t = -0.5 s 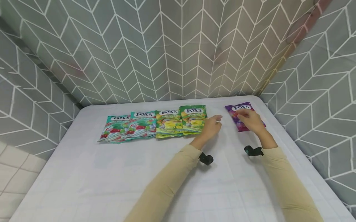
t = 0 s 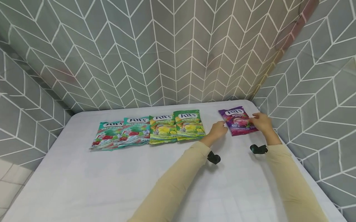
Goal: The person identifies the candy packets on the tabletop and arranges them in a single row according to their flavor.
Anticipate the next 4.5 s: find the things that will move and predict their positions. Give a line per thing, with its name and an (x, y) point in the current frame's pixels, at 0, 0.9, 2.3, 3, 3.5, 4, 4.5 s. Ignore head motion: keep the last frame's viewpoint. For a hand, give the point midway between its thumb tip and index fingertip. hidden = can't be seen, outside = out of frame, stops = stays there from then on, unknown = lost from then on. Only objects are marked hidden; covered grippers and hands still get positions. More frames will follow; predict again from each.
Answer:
purple Fox's Berries candy packet: (238, 121) (239, 132) (198, 132) (187, 133) stops
right hand: (253, 117) (250, 128) (208, 129) (197, 130) stops

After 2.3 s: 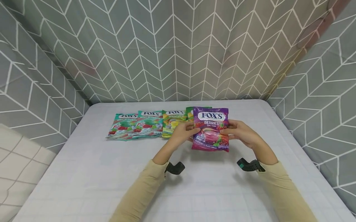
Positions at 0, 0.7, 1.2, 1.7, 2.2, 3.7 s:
purple Fox's Berries candy packet: (211, 129) (201, 129) (201, 129) (202, 130) (202, 131) (226, 129)
left hand: (199, 127) (188, 131) (189, 130) (191, 128) (191, 130) (212, 125)
right hand: (221, 126) (210, 127) (209, 127) (208, 127) (209, 128) (236, 125)

